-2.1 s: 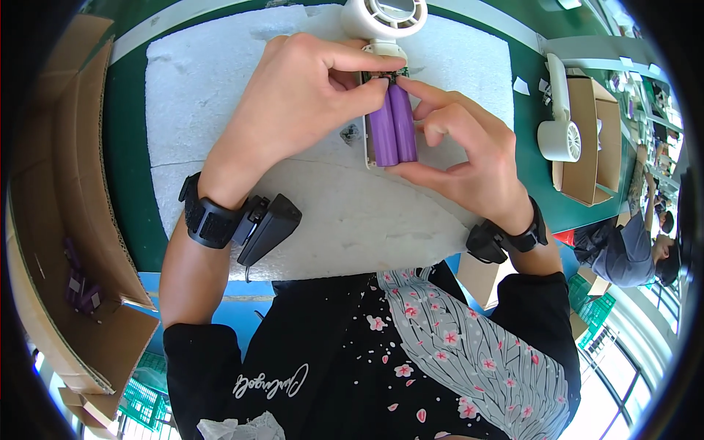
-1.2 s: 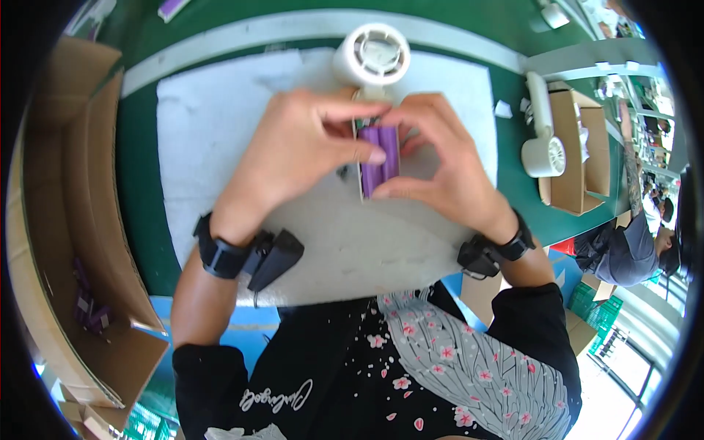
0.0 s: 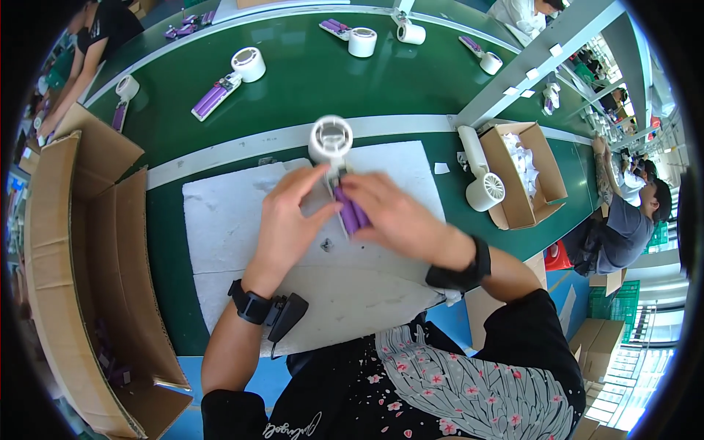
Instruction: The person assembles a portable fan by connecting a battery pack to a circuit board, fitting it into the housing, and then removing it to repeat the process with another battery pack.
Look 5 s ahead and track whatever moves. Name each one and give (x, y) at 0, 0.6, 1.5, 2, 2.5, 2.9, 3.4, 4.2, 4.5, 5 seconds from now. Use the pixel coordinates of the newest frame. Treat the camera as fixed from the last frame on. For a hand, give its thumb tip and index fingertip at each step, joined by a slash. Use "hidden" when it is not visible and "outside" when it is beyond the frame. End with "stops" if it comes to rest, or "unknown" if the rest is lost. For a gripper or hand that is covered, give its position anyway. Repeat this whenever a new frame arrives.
white handheld fan housing: (339, 170) (353, 43) stops
purple battery pack: (351, 209) (361, 58) stops
white handheld fan housing: (405, 26) (421, 32) (402, 116) (377, 209) (373, 217) (371, 230) (364, 207) stops
purple battery pack: hidden hidden hidden hidden hidden (141, 279) (398, 224) (406, 212) (397, 226) (397, 233)
small green circuit board: hidden hidden hidden (360, 219) (355, 230) (351, 243) (347, 235) (342, 224) (352, 224) (350, 227)
left hand: (336, 204)/(327, 166) (328, 179)/(326, 167) (310, 161)/(310, 150) (104, 348)/(102, 333) (107, 374)/(99, 357) (123, 317)/(139, 302) (383, 230)/(370, 226) (351, 239)/(343, 216) (357, 241)/(357, 218) (344, 239)/(361, 224)
right hand: (360, 233)/(346, 192) (419, 33)/(451, 24) unknown

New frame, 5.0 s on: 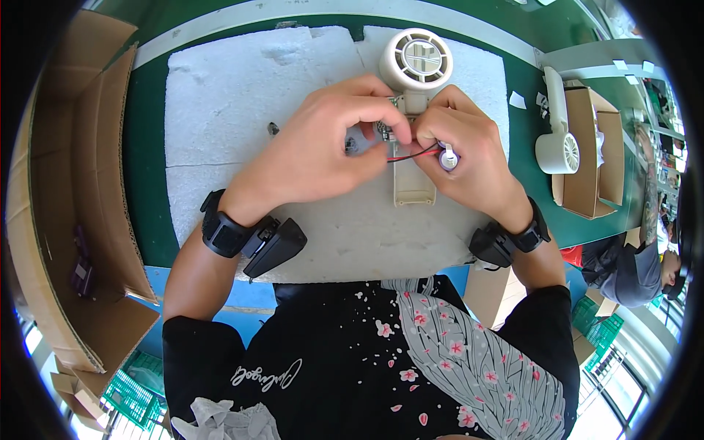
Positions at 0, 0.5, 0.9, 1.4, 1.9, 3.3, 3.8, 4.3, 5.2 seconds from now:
purple battery pack: (448, 158) (444, 155) (463, 139) (452, 153) (438, 145) (450, 149) (443, 140) (449, 135) (458, 138)
small green circuit board: (386, 132) (381, 124) (378, 124) (379, 126) (375, 104) (391, 107) (405, 116) (413, 111) (415, 115)
left hand: (373, 146)/(403, 132) (380, 141)/(400, 130) (388, 150)/(396, 131) (385, 138)/(388, 131) (381, 127)/(386, 114) (381, 131)/(395, 100) (385, 132)/(406, 101) (380, 127)/(400, 100) (385, 129)/(403, 106)
right hand: (414, 147)/(436, 148) (414, 143)/(431, 145) (425, 130)/(446, 130) (411, 137)/(409, 127) (400, 135)/(395, 123) (410, 138)/(410, 133) (408, 132)/(417, 104) (406, 132)/(408, 91) (418, 129)/(414, 99)

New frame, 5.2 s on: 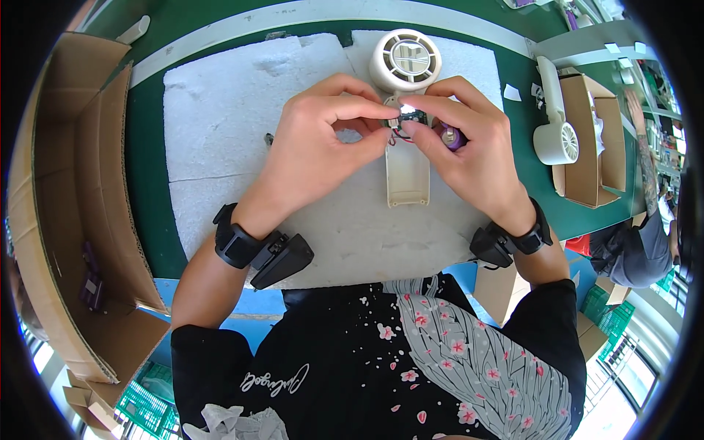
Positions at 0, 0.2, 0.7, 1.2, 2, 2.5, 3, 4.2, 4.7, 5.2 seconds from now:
white handheld fan housing: (407, 111) (407, 111) (407, 111) (407, 111) (380, 104) (359, 90) (371, 90) (363, 90) (371, 86) (365, 86)
purple battery pack: (452, 136) (450, 138) (451, 135) (450, 137) (436, 132) (410, 114) (410, 112) (422, 105) (424, 110) (429, 160)
small green circuit board: (408, 117) (406, 123) (408, 122) (408, 120) (375, 118) (350, 104) (366, 102) (364, 100) stops
left hand: (379, 132)/(396, 108) (387, 138)/(397, 113) (393, 147)/(391, 114) (396, 133)/(400, 109) (361, 134)/(380, 104) (338, 120)/(353, 91) (346, 119)/(368, 90) (349, 112)/(373, 87) stops
right hand: (412, 130)/(405, 101) (413, 133)/(409, 108) (411, 128)/(414, 107) (411, 127)/(415, 108) (428, 152)/(408, 120) (429, 119)/(430, 113) (434, 128)/(439, 125) (570, 99)/(571, 92) (420, 127)/(409, 85) (428, 161)/(394, 127)

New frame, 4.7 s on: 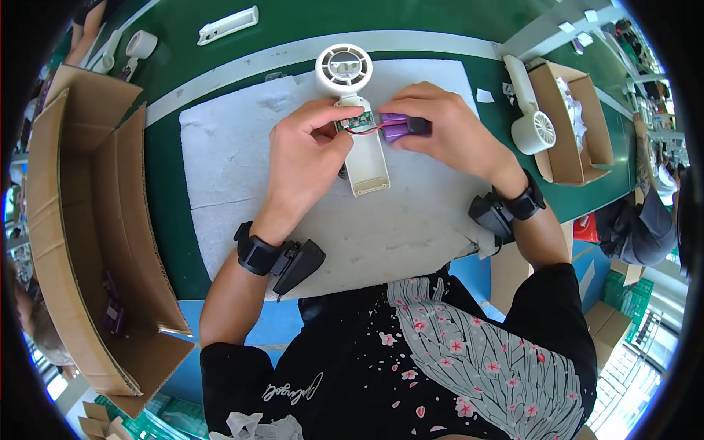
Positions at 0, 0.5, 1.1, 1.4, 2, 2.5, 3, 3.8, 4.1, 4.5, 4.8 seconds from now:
white handheld fan housing: (354, 113) (349, 116) (352, 117) (355, 116) (359, 116) (360, 115) (363, 115) (362, 117) (359, 117) (369, 117) (400, 61)
purple battery pack: (404, 126) (413, 169) (418, 149) (412, 159) (379, 169) (379, 167) (379, 165) (378, 164) (374, 163) (378, 163) (401, 102)
small green circuit board: (356, 121) (352, 123) (356, 125) (360, 124) (367, 124) (366, 125) (367, 124) (356, 131) (360, 130) (366, 128) (394, 69)
left hand: (341, 137)/(357, 110) (340, 138)/(355, 110) (356, 138)/(359, 110) (355, 136)/(359, 111) (354, 134)/(365, 112) (347, 135)/(366, 113) (354, 137)/(366, 114) (365, 161)/(362, 120) (360, 162)/(363, 119) (360, 161)/(372, 118) (369, 142)/(368, 97)
right hand: (403, 142)/(386, 107) (410, 169)/(380, 146) (446, 196)/(385, 127) (433, 203)/(384, 130) (391, 195)/(370, 137) (397, 198)/(374, 155) (395, 195)/(382, 166) (384, 187)/(368, 132) (382, 193)/(361, 132) (383, 196)/(371, 141) (398, 123)/(401, 74)

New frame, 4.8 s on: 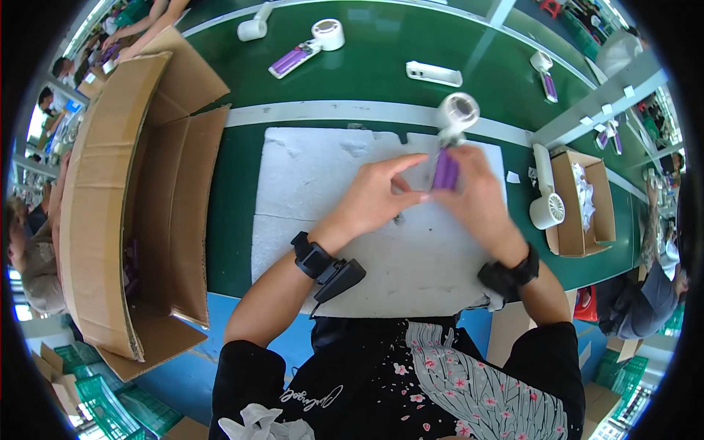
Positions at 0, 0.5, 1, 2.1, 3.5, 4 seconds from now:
white handheld fan housing: (451, 136) (517, 76) stops
purple battery pack: (445, 172) (522, 92) stops
purple battery pack: hidden hidden hidden (444, 196) (447, 179) (422, 202)
left hand: (421, 199)/(427, 162) (372, 141)/(366, 119) (132, 212)/(122, 218) (426, 205)/(445, 180) (445, 185)/(449, 159) (437, 191)/(435, 179)
right hand: (444, 189)/(454, 149) (465, 169)/(462, 149) (457, 174)/(456, 158) (444, 208)/(430, 183) (451, 187)/(440, 168) (431, 213)/(430, 215)

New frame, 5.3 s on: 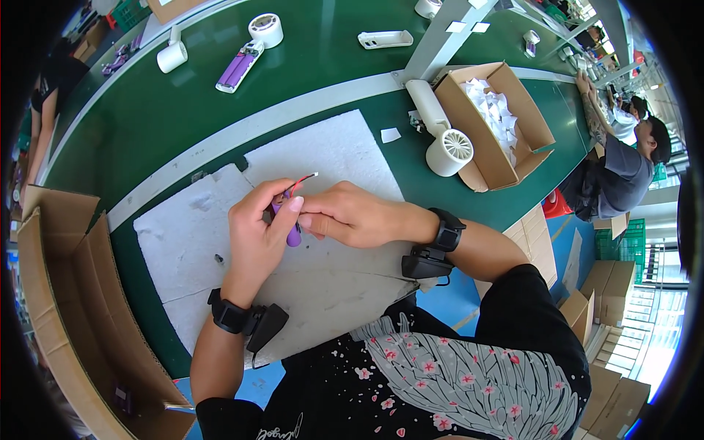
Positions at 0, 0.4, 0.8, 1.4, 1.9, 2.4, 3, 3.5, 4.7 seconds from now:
purple battery pack: (288, 220) (289, 222) (294, 221) (294, 221) (296, 219) (267, 199) (231, 165) (210, 156) (327, 179)
white handheld fan housing: (439, 128) (439, 128) (439, 128) (439, 128) (439, 128) (439, 128) (443, 112) (367, 153) (304, 200)
left hand: (295, 199)/(292, 188) (300, 200)/(296, 190) (297, 189)/(302, 184) (301, 192)/(302, 183) (306, 197)/(300, 189) (235, 161)/(257, 168) (194, 154)/(214, 150) (192, 149)/(202, 139) (299, 227)/(279, 210)
right hand: (304, 224)/(304, 227) (312, 225)/(312, 229) (316, 219)/(316, 227) (308, 218)/(304, 216) (321, 221)/(316, 220) (502, 75)/(503, 76) (453, 140)/(465, 97) (411, 112)/(388, 54) (306, 197)/(307, 182)

